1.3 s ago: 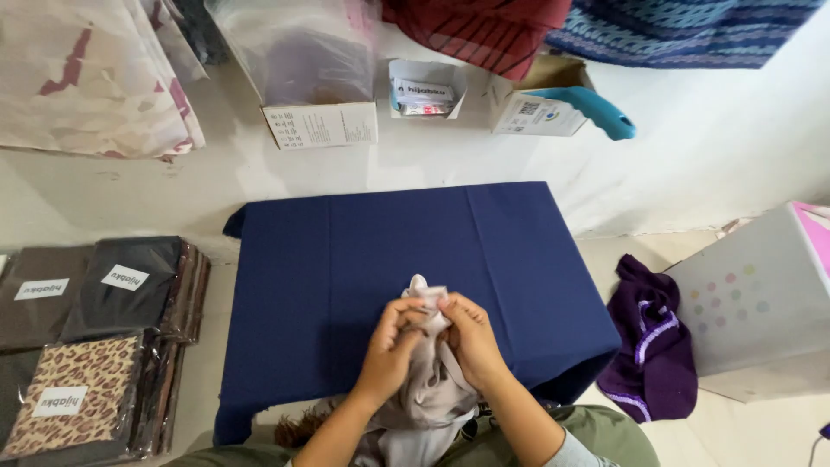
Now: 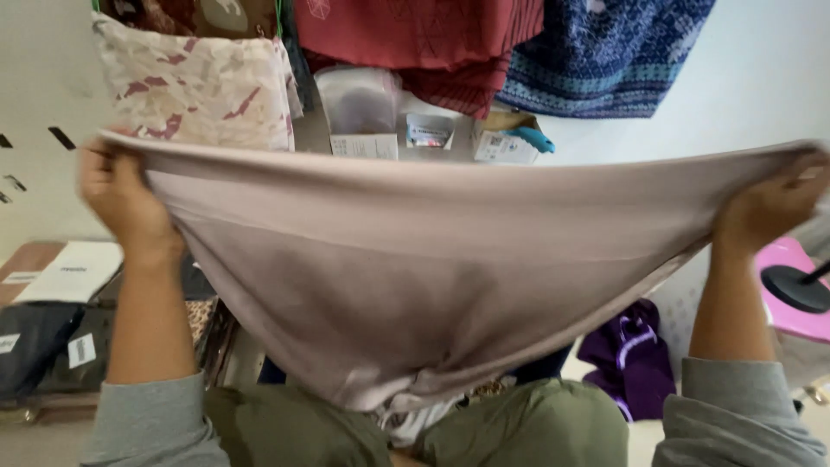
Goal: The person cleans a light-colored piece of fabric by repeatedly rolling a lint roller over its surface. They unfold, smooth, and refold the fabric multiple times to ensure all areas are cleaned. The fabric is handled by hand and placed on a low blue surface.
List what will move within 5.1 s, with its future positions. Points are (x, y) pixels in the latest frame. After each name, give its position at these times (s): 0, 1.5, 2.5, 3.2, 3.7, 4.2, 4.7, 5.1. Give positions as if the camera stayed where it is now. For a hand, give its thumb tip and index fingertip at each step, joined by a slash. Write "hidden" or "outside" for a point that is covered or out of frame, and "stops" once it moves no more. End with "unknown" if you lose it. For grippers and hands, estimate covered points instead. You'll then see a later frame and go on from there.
pale mauve satin fabric: (434, 266) (419, 296) (422, 311) (425, 305) (430, 306) (432, 304) (420, 293) (427, 299)
left hand: (129, 149)/(130, 137) (286, 215)/(286, 220) (269, 342)/(254, 350) (272, 336)/(261, 347) (277, 342)/(271, 348) (309, 293)/(299, 287) (353, 238)/(351, 229) (359, 234)/(352, 223)
right hand: (817, 162)/(808, 156) (568, 212)/(573, 221) (590, 343)/(597, 334) (614, 331)/(629, 323) (632, 333)/(645, 324) (600, 292)/(605, 283) (521, 220)/(523, 213) (549, 210)/(550, 216)

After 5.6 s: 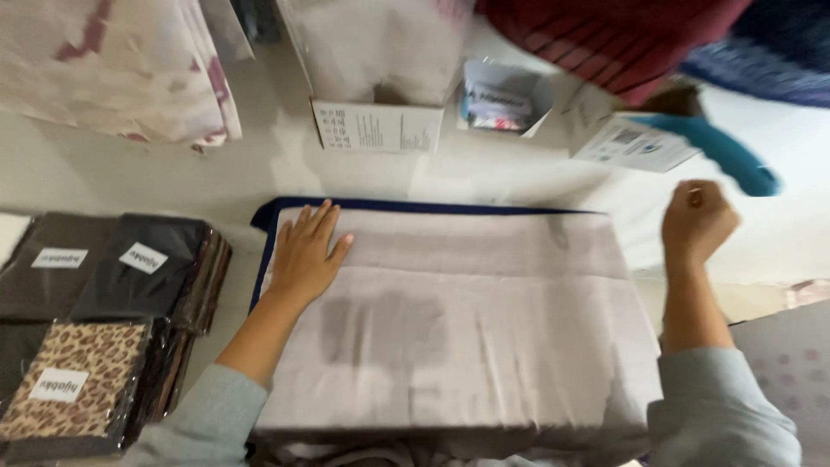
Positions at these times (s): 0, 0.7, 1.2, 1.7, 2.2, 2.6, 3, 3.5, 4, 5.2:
pale mauve satin fabric: (454, 331) (454, 331) (454, 331) (454, 331) (454, 331) (454, 331) (454, 331) (454, 331) (454, 331) (439, 364)
blue lint roller: (700, 135) (756, 158) (306, 376) (296, 273) (378, 317) (380, 307) (457, 385) (435, 297) (506, 324) (516, 237)
left hand: (349, 236)/(335, 207) (190, 359)/(198, 337) (159, 380)/(187, 350) (188, 368)/(208, 345) (308, 324)/(293, 292) (308, 327)/(293, 293) (308, 332)/(293, 297) (307, 331)/(292, 299) (304, 334)/(289, 298) (255, 332)/(248, 344)
right hand: (690, 182)/(686, 189) (721, 213)/(786, 173) (320, 413)/(314, 378) (304, 302)/(303, 271) (385, 361)/(389, 325) (388, 355)/(388, 316) (464, 445)/(467, 399) (442, 335)/(441, 301) (511, 363)/(517, 327) (517, 262)/(525, 233)

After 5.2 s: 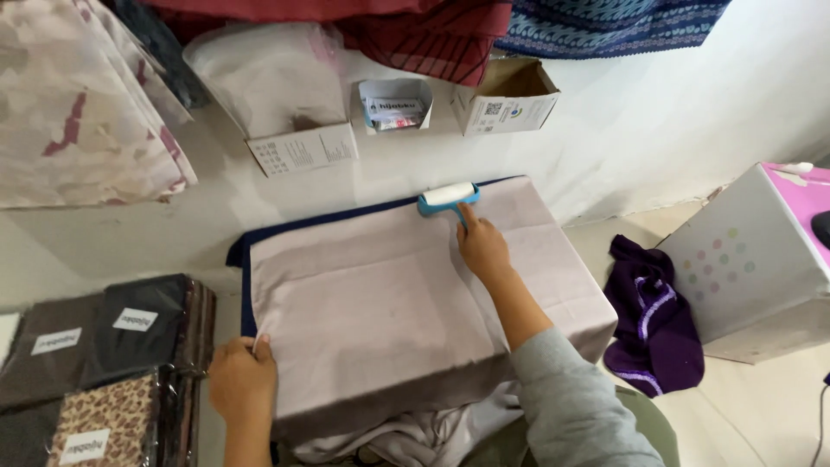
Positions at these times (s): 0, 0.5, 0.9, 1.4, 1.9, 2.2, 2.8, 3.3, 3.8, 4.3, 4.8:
pale mauve satin fabric: (415, 318) (410, 320) (395, 334) (405, 313) (396, 319) (396, 319) (396, 319) (396, 319) (396, 319) (405, 330) (400, 335)
blue lint roller: (454, 206) (540, 337) (476, 263) (500, 303) (500, 213) (520, 254) (523, 206) (575, 330) (531, 79) (517, 101) (517, 101)
left hand: (260, 338)/(256, 352) (203, 331)/(202, 335) (145, 363)/(153, 369) (284, 335)/(283, 314) (305, 341)/(303, 324) (300, 345)/(299, 324) (295, 339)/(298, 325) (300, 336)/(303, 324) (285, 332)/(287, 313) (240, 334)/(236, 317) (214, 399)/(188, 414)
right hand: (460, 226)/(461, 202) (559, 382)/(557, 342) (487, 293)/(483, 265) (515, 347)/(511, 313) (512, 233)/(511, 212) (535, 284)/(531, 256) (532, 223)/(531, 207) (587, 374)/(590, 338) (559, 117)/(552, 90) (614, 292)/(618, 286) (594, 324)/(595, 321)

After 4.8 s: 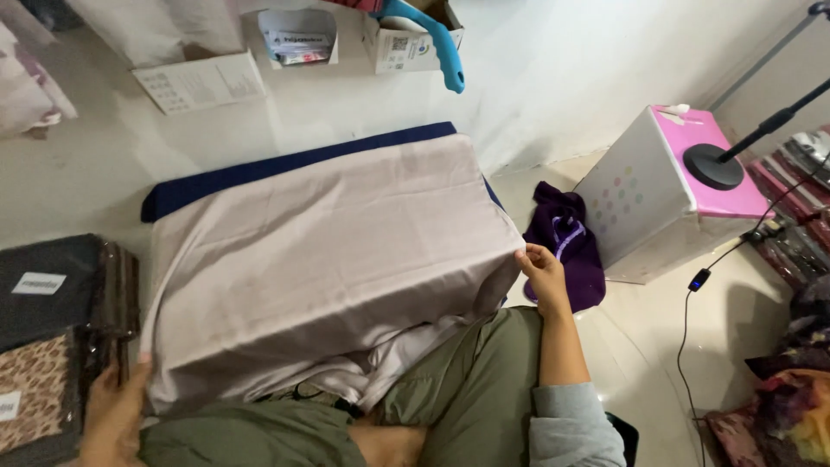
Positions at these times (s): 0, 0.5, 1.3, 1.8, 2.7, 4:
pale mauve satin fabric: (337, 272) (342, 277) (319, 232) (328, 244) (320, 249) (334, 256)
left hand: (147, 347)/(121, 367) (154, 377)/(148, 372) (44, 165)/outside (122, 181)/(101, 178) (237, 324)/(209, 314) (160, 337)/(161, 336)
right hand: (518, 252)/(519, 250) (528, 249)/(532, 254) (516, 83)/(510, 78) (471, 114)/(465, 115) (470, 260)/(475, 228) (524, 229)/(522, 231)

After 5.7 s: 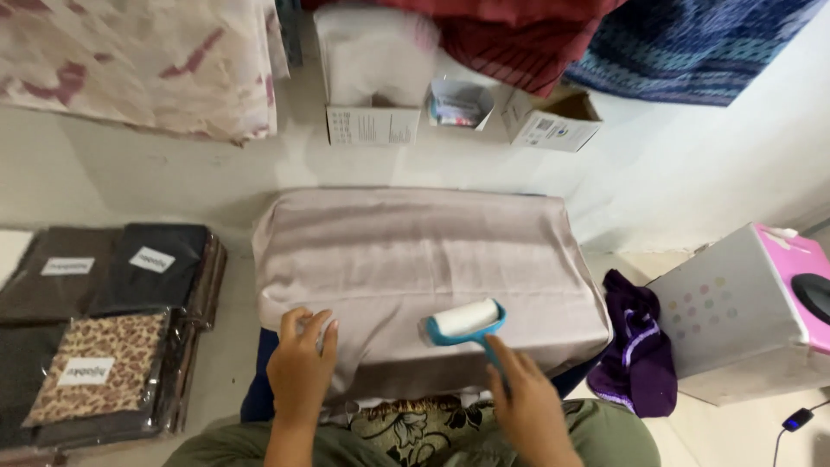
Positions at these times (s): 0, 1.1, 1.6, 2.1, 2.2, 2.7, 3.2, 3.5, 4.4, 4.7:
blue lint roller: (473, 332) (480, 246) (508, 305) (505, 210) (502, 202) (581, 335) (551, 214) (600, 339) (576, 105) (576, 105)
left hand: (332, 326)/(329, 317) (339, 323)/(337, 315) (332, 326)/(330, 318) (330, 323)/(324, 318) (328, 322)/(323, 317) (330, 327)/(323, 319) (324, 322)/(317, 318) (326, 323)/(320, 318) (324, 317)/(320, 307) (276, 327)/(269, 318)
right hand: (494, 365)/(487, 330) (488, 272)/(488, 247) (517, 342)/(519, 308) (512, 236)/(515, 215) (508, 225)/(511, 205) (593, 372)/(595, 335) (557, 237)/(560, 217) (607, 377)/(613, 341) (620, 193)/(626, 174) (609, 319)/(620, 316)

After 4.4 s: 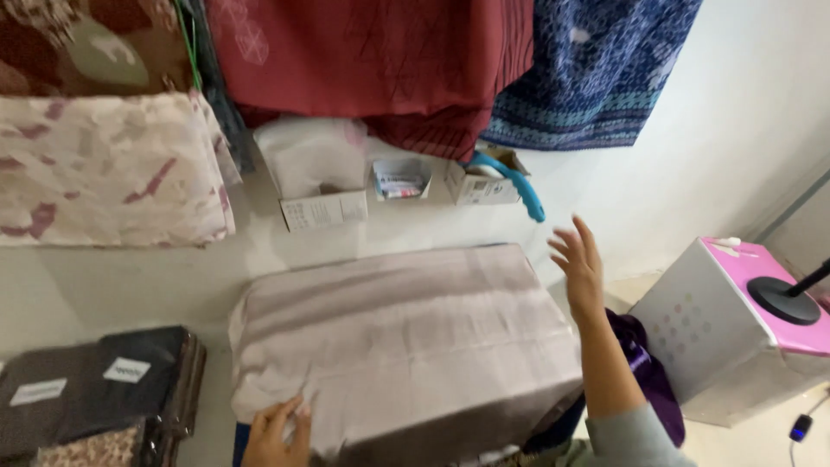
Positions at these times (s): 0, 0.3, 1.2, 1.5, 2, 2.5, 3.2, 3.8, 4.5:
pale mauve satin fabric: (405, 357) (405, 357) (421, 364) (413, 361) (416, 368) (417, 373) (430, 369) (428, 350) (404, 347)
left hand: (306, 407)/(301, 396) (255, 427)/(246, 418) (235, 459)/outside (245, 456)/outside (238, 457)/outside (218, 464)/(204, 456) (259, 418)/(247, 405) (274, 423)/(260, 415) (245, 287)/(237, 291)
right hand: (569, 238)/(572, 219) (596, 360)/(608, 355) (578, 377)/(587, 376) (579, 380)/(586, 380) (568, 387)/(566, 384) (568, 385)/(567, 384) (583, 321)/(590, 314) (569, 295)/(581, 302) (513, 233)/(518, 233)

